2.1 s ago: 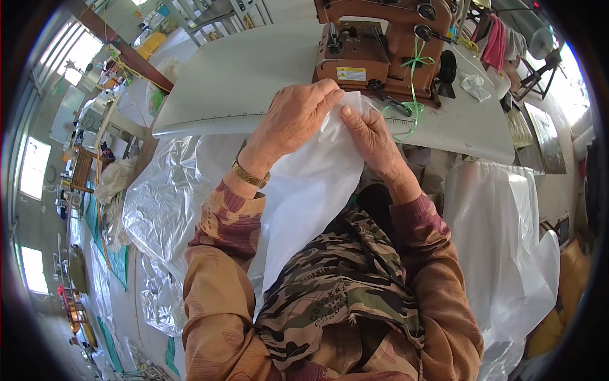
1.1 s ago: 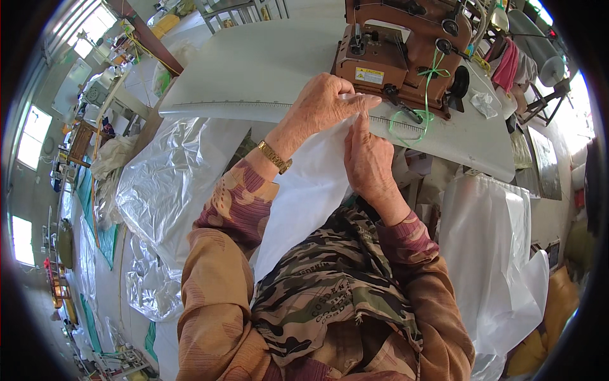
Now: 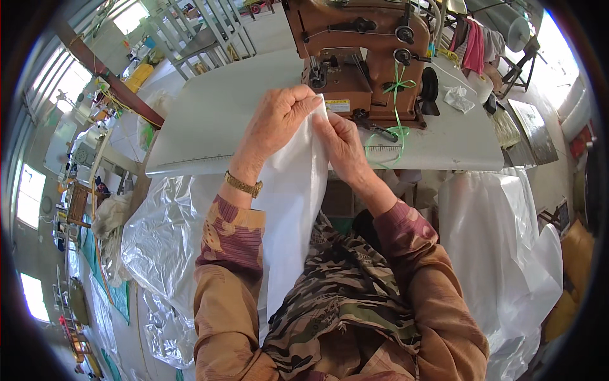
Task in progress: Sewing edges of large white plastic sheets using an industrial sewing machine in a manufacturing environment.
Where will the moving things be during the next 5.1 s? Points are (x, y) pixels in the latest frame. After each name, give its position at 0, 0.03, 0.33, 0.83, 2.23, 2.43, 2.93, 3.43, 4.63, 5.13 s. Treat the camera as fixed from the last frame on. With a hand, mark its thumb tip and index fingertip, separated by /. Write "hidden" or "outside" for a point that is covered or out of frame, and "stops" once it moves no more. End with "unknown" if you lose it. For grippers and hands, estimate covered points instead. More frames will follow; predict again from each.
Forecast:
large white plastic sheet: (291, 195) (292, 194) (292, 181) (299, 176) (303, 158) (304, 155) (300, 155) (302, 155) (278, 153) (281, 173)
left hand: (320, 97)/(302, 106) (320, 97)/(303, 106) (314, 96)/(304, 109) (321, 87)/(309, 95) (310, 80)/(310, 82) (310, 77)/(309, 76) unknown
right hand: (314, 120)/(306, 125) (315, 118)/(305, 127) (317, 110)/(314, 121) (328, 121)/(330, 87) (326, 105)/(320, 90) (326, 103)/(319, 87) (327, 106)/(316, 91) (330, 103)/(318, 87) (326, 103)/(318, 80) (311, 192)/(320, 175)

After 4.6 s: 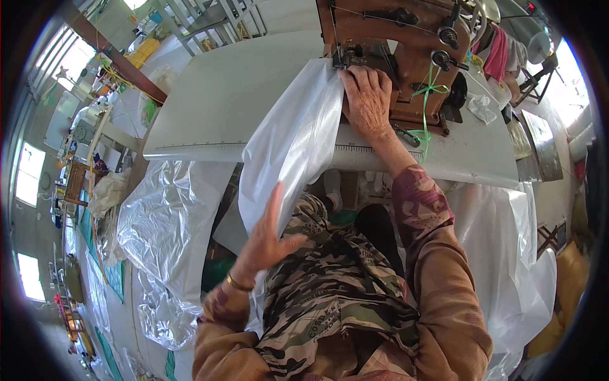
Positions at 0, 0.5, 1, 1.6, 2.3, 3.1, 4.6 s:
large white plastic sheet: (290, 148) (289, 165) (244, 193) (272, 209) (274, 221) (295, 209) (290, 223)
left hand: (309, 237)/(281, 183) (254, 232)/(254, 218) (173, 200)/(174, 180) (218, 222)/(226, 207) (258, 227)/(252, 228) (280, 235)/(271, 235) (271, 233)/(266, 232)
right hand: (346, 95)/(341, 69) (319, 186)/(330, 169) (256, 190)/(247, 187) (304, 219)/(294, 220) (299, 266)/(295, 268) (333, 258)/(338, 245) (316, 212)/(322, 194)

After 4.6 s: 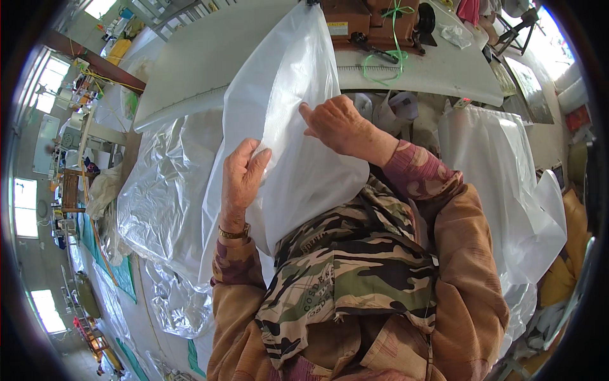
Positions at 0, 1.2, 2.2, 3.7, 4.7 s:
large white plastic sheet: (285, 143) (282, 143) (293, 130) (285, 123) (294, 125)
left hand: (267, 150)/(262, 153) (280, 153)/(273, 161) (235, 139)/(232, 143) (285, 151)/(282, 155) (270, 149)/(272, 150)
right hand: (310, 133)/(313, 115) (316, 160)/(316, 154) (346, 142)/(346, 147) (289, 188)/(305, 180) (319, 120)/(318, 129)

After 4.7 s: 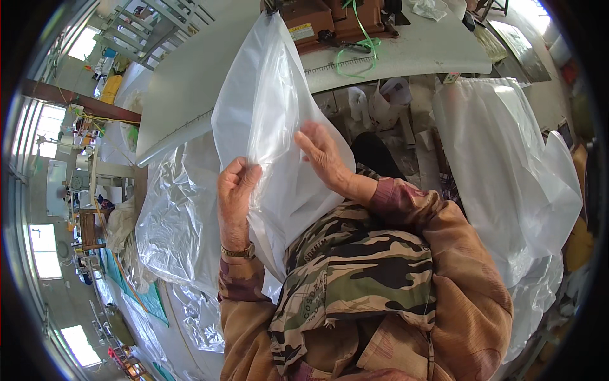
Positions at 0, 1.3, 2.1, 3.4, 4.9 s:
large white plastic sheet: (276, 138) (265, 137) (267, 129) (248, 140) (228, 135)
left hand: (256, 166)/(259, 166) (266, 172)/(264, 177) (285, 172)/(281, 178) (273, 168)/(277, 173) (287, 178)/(284, 178)
right hand: (299, 128)/(302, 137) (269, 114)/(264, 105) (288, 55)/(289, 14) (282, 228)/(288, 218) (262, 131)/(261, 130)

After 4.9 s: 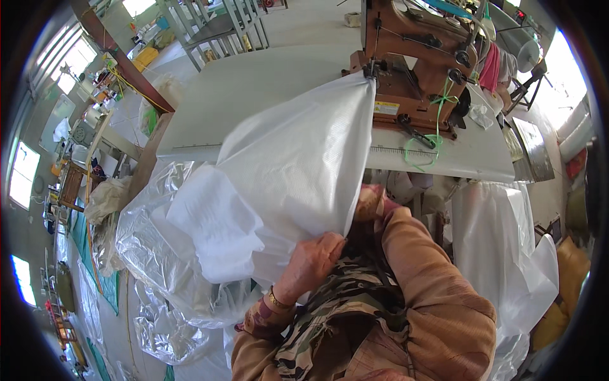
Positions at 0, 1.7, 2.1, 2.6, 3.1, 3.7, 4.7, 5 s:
large white plastic sheet: (281, 176) (264, 165) (263, 182) (267, 195) (263, 207) (263, 195) (261, 188) (262, 185)
left hand: (343, 245)/(340, 244) (318, 247)/(320, 239) (322, 239)/(321, 237) (318, 237)/(318, 229) (335, 231)/(327, 216) (329, 230)/(329, 219) (331, 219)/(333, 210) (328, 218)/(330, 209)
right hand: (306, 180)/(303, 178) (368, 129)/(364, 119) (350, 197)/(341, 188) (336, 203)/(325, 200) (335, 207)/(330, 201) (345, 211)/(340, 206) (351, 172)/(359, 156) (356, 148)/(363, 136)

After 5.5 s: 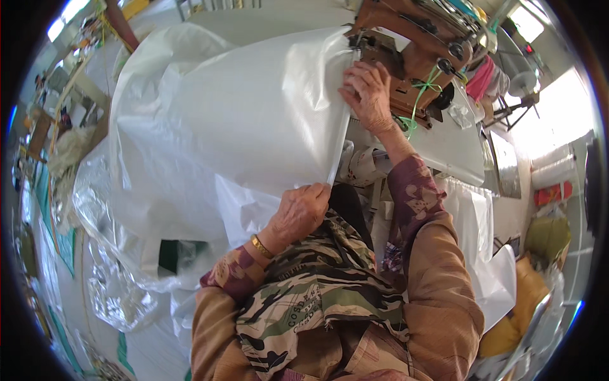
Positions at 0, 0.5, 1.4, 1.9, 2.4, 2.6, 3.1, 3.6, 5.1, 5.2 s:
large white plastic sheet: (243, 129) (255, 106) (245, 93) (233, 118) (245, 126) (258, 132) (255, 136) (249, 135) (243, 162) (244, 167)
left hand: (324, 203)/(330, 189) (322, 168)/(323, 166) (316, 111)/(316, 90) (257, 94)/(255, 81) (247, 95)/(251, 81) (249, 96)/(253, 81) (317, 217)/(322, 178) (225, 188)/(230, 175) (217, 183)/(225, 174) (203, 176)/(213, 166)
right hand: (342, 90)/(348, 82) (343, 89)/(346, 86) (356, 84)/(353, 67) (298, 150)/(297, 154) (281, 220)/(270, 206) (319, 210)/(309, 207) (320, 203)/(323, 194) (292, 191)/(295, 168) (271, 223)/(267, 216) (270, 238)/(271, 234)

